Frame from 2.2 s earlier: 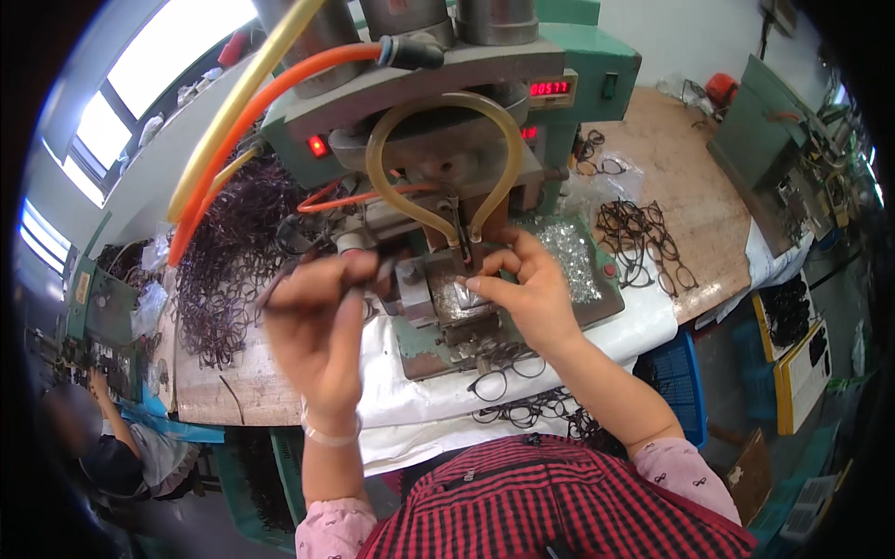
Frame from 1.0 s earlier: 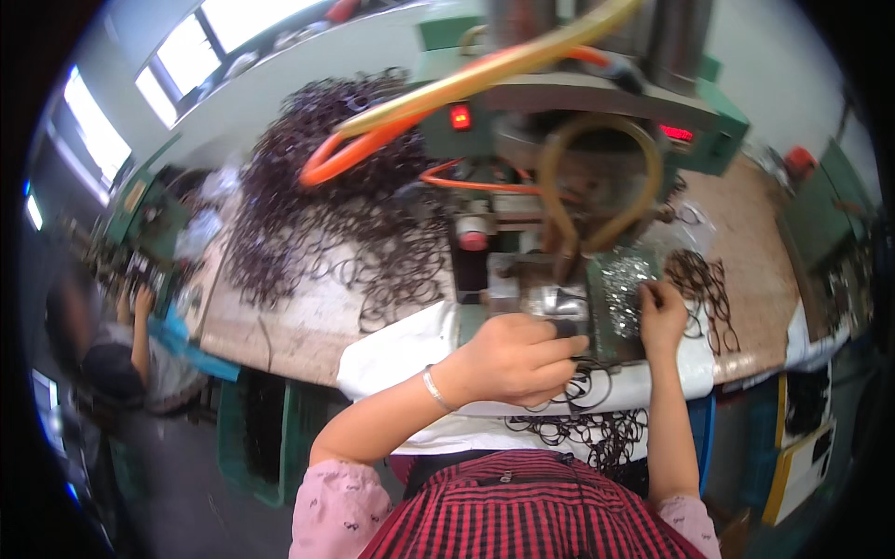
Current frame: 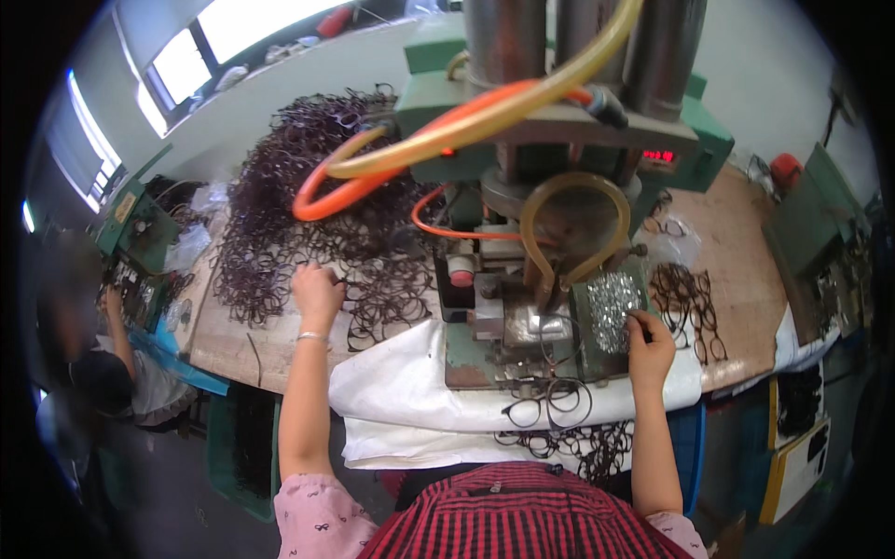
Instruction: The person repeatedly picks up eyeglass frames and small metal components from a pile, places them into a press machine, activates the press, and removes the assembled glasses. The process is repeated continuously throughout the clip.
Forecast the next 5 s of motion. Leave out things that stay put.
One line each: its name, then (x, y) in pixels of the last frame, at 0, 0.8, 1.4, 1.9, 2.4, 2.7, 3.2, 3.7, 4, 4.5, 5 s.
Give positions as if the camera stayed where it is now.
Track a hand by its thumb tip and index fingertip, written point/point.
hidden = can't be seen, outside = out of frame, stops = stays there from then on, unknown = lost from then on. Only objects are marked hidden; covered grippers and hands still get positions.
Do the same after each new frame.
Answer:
dark eyeglass frame: (322, 273) (390, 272) (502, 392) (499, 405) (516, 381) (540, 391) (523, 407) (535, 374) (544, 342) (556, 346) (556, 346)
left hand: (341, 285)/(334, 281) (436, 279)/(433, 265) (534, 366)/(548, 373) (522, 385)/(543, 401) (523, 396)/(505, 363) (536, 393)/(526, 373) (538, 428)/(536, 428) (553, 366)/(559, 393) (550, 348)/(564, 373) (461, 358)/(469, 359) (359, 341)/(364, 331)
right hand: (633, 320)/(634, 314) (539, 313)/(561, 262) (618, 329)/(625, 327) (620, 314)/(620, 307) (592, 311)/(594, 302) (620, 340)/(624, 333) (547, 309)/(558, 273) (607, 327)/(617, 314) (618, 316)/(624, 308) (610, 310)/(617, 302) (618, 314)/(619, 306)

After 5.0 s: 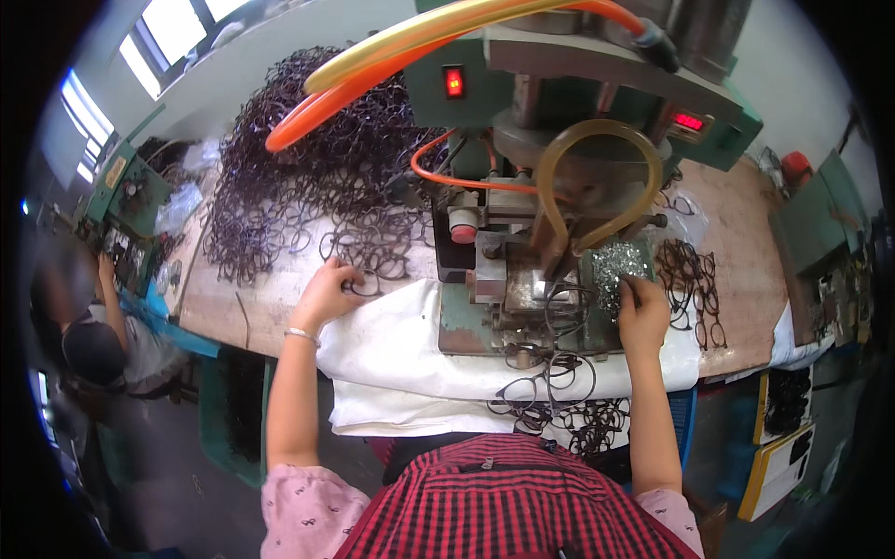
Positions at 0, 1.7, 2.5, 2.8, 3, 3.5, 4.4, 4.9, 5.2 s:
dark eyeglass frame: (366, 277) (453, 231) (548, 320) (550, 323) (560, 313) (560, 313) hidden hidden hidden
dark eyeglass frame: hidden hidden hidden hidden hidden (345, 243) (433, 309) (543, 305) (540, 311)
left hand: (355, 296)/(361, 286) (410, 220)/(435, 205) (551, 324)/(562, 344) (547, 354)/(543, 345) (514, 423)/(515, 400) (347, 240)/(344, 238) (415, 303)/(396, 305) (555, 355)/(551, 364) (553, 356)/(555, 359)
right hand: (627, 289)/(629, 281) (547, 281)/(559, 272) (635, 287)/(642, 281) (645, 295)/(647, 286) (638, 291)/(640, 285) (642, 320)/(646, 312) (560, 304)/(578, 253) (628, 288)/(631, 282) (637, 283)/(635, 275)

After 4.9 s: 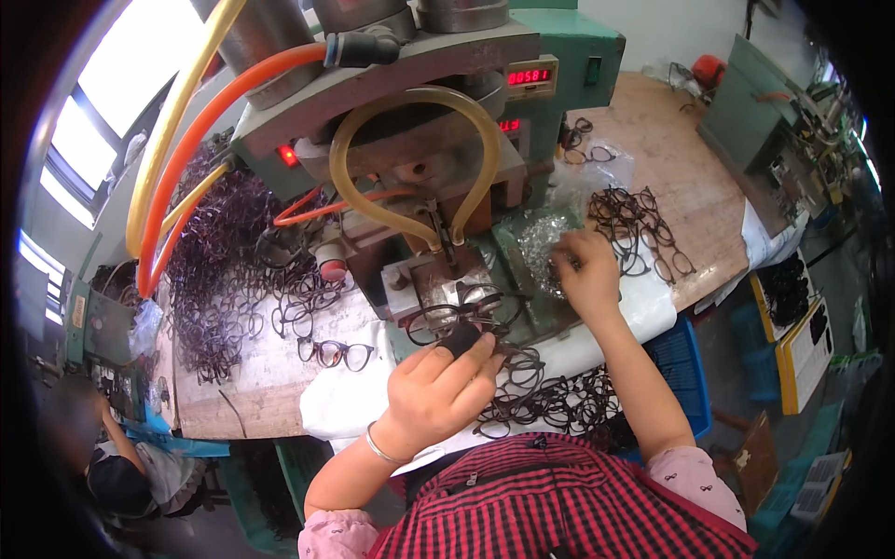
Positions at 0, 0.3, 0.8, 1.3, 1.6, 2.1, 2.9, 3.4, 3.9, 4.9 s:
dark eyeglass frame: (461, 314) (462, 321) (497, 350) (408, 410) (480, 341) (333, 367) (423, 395) (459, 397) (480, 392) (495, 398)
left hand: (494, 356)/(489, 367) (494, 357)/(491, 362) (516, 355)/(487, 334) (429, 436)/(426, 432) (500, 351)/(479, 323) (339, 355)/(346, 337) (423, 405)/(433, 400) (503, 388)/(501, 424) (487, 340)/(511, 378) (491, 363)/(509, 381)
right hand: (563, 258)/(564, 251) (569, 250)/(565, 243) (545, 256)/(544, 245) (543, 289)/(539, 270) (482, 270)/(483, 230) (460, 283)/(473, 228) (497, 335)/(508, 347) (590, 304)/(594, 294) (568, 249)/(573, 246) (527, 248)/(526, 242)

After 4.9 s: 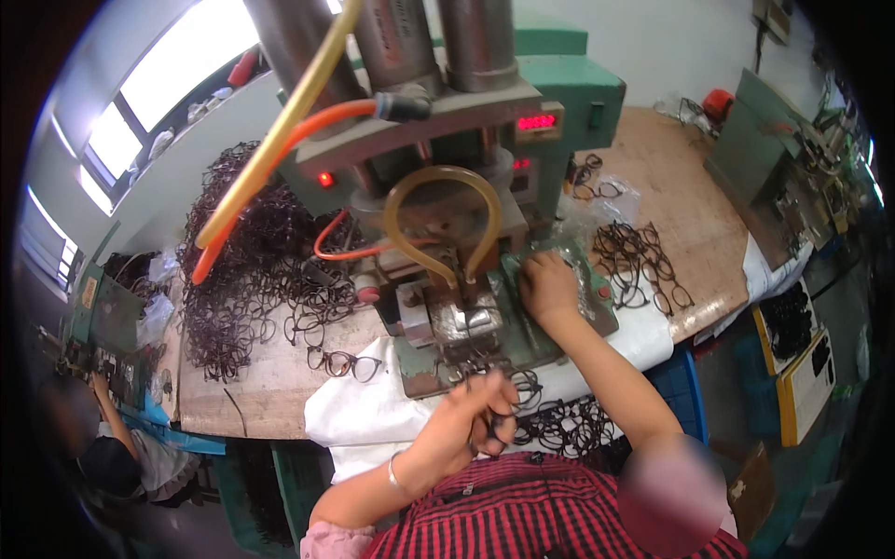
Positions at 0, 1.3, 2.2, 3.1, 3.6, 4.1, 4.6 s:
dark eyeglass frame: (492, 412) (341, 354) (483, 342) (482, 337) (482, 337) hidden hidden
dark eyeglass frame: (345, 365) (345, 365) (345, 365) (342, 365) (333, 341) (408, 368) (508, 329)
left hand: (490, 380)/(506, 398) (357, 346)/(365, 331) (483, 338)/(519, 356) (311, 352)/(309, 344) (333, 338)/(332, 338) (424, 356)/(420, 351) (513, 394)/(510, 378)
right hand: (530, 277)/(530, 271) (478, 300)/(485, 264) (552, 296)/(553, 288) (566, 307)/(564, 296) (482, 300)/(496, 257) (511, 317)/(511, 277) (602, 268)/(604, 260)

